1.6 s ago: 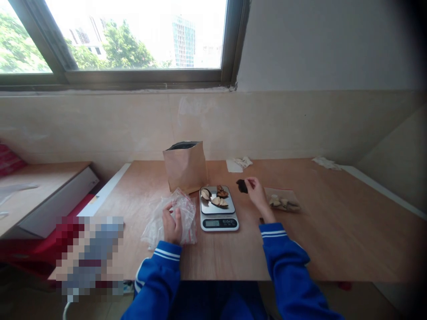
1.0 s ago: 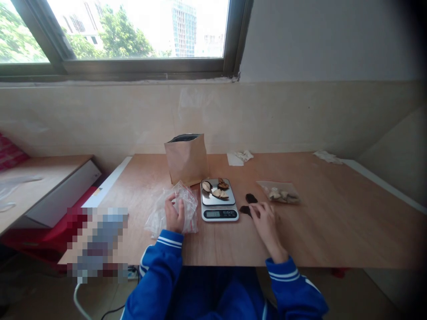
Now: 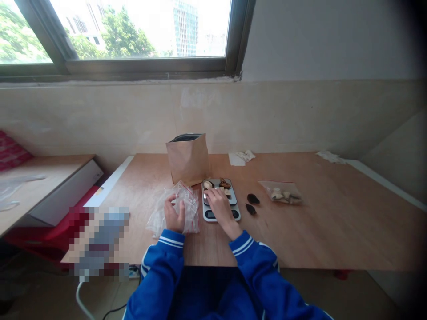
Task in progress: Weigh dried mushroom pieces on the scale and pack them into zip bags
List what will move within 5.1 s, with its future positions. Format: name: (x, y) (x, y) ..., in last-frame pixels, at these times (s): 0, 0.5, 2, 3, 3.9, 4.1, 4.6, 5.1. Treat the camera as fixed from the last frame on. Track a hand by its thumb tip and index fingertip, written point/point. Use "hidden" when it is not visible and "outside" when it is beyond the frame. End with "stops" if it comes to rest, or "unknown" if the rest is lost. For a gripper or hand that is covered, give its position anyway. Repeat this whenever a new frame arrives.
dark tapered mushroom piece: (251, 210) hidden (223, 200) stops
curled brown mushroom piece: (225, 184) (225, 184) (225, 184) (225, 184) (225, 184) (224, 181) (241, 186) (244, 189)
right hand: (208, 195)/(202, 193) (244, 207)/(238, 202) (238, 208)/(231, 205) (250, 216)/(242, 216) (232, 185)/(225, 180) (228, 183)/(223, 179) (244, 189)/(242, 189) (253, 204)/(251, 198)

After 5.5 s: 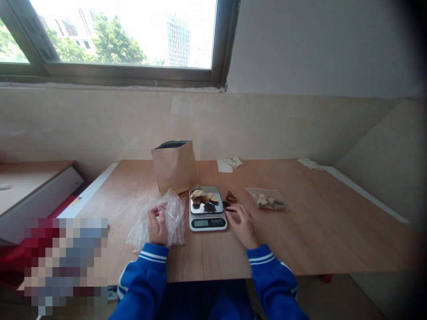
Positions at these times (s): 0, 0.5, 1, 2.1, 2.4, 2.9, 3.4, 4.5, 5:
clear zip bag: (165, 220) (166, 218) (169, 222) (171, 221) (187, 214) (186, 207) (183, 215) (185, 212) (185, 212)
dark oval mushroom piece: (230, 206) (220, 205) (218, 204) (218, 204) (218, 204) (218, 204) (212, 207) (191, 195) hidden
left hand: (161, 212)/(162, 206) (165, 215)/(160, 211) (172, 221)/(167, 220) (172, 223)/(168, 216) (188, 220)/(187, 209) (172, 205)/(172, 204) (171, 211)/(172, 209) (177, 213)/(175, 207) (179, 214)/(177, 206)
right hand: (229, 212)/(228, 209) (224, 212)/(223, 209) (236, 211)/(230, 205) (234, 211)/(228, 209) (198, 216)/(200, 201) (220, 201)/(216, 196) (209, 213)/(209, 205) (200, 199)/(190, 195) (192, 204)/(182, 203)

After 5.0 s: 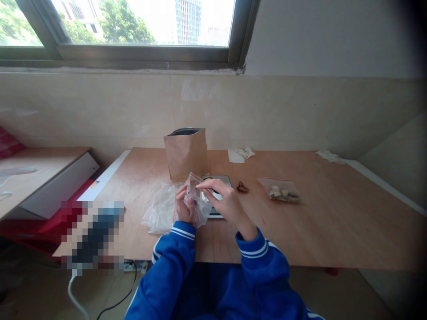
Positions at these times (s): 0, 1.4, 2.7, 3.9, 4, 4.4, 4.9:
clear zip bag: (196, 198) (195, 199) (196, 195) (218, 218) stops
bunch of pale and brown mushroom slices: hidden (205, 171) (197, 201) (217, 220) stops
right hand: (205, 191)/(195, 189) (212, 159)/(204, 161) (203, 203)/(207, 192) (242, 208)/(236, 206) (244, 209)/(235, 207) stops

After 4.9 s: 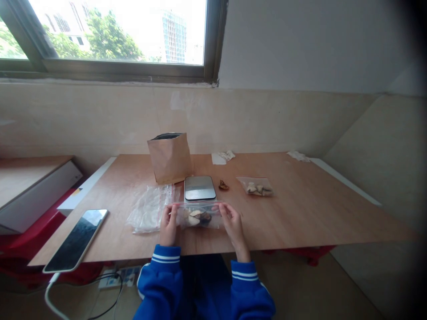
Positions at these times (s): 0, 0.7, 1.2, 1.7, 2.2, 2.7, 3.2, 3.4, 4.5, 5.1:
left hand: (177, 208)/(179, 208) (183, 210)/(182, 208) (184, 209)/(183, 211) (189, 212)/(186, 209) (188, 211)/(188, 209) (191, 215)/(191, 214) stops
right hand: (221, 206)/(215, 205) (218, 207)/(216, 206) (218, 206)/(216, 205) (214, 209)/(212, 206) (214, 209)/(213, 208) (212, 212)/(208, 209) (209, 213)/(208, 215) (209, 214)/(208, 215) (210, 211)/(208, 211) (208, 214)/(205, 207)

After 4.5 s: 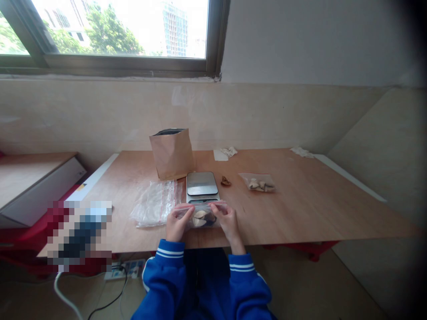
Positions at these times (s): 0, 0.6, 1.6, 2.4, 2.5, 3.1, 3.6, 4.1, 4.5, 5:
clear zip bag: (201, 216) (201, 216) (201, 216) (200, 216) (200, 216) (201, 215) (201, 217) (203, 215) (257, 197) (268, 196)
bunch of pale and brown mushroom slices: (200, 218) (201, 218) (200, 218) (200, 219) (200, 220) (202, 217) (201, 220) (205, 219) (256, 201) (265, 198)
left hand: (193, 209)/(192, 207) (195, 211)/(193, 206) (197, 209)/(196, 206) (199, 210)/(198, 209) (199, 210)/(198, 207) (199, 208)/(198, 208) (186, 203)/(190, 205) (182, 201)/(190, 203) (151, 195)/(158, 193) (161, 172)/(136, 165)
right hand: (212, 205)/(209, 206) (210, 208)/(207, 202) (208, 206)/(207, 206) (204, 208)/(204, 208) (202, 208)/(202, 208) (210, 203)/(206, 206) (223, 201)/(213, 204) (223, 201)/(220, 203) (276, 182)/(272, 188) (259, 192)/(265, 186)

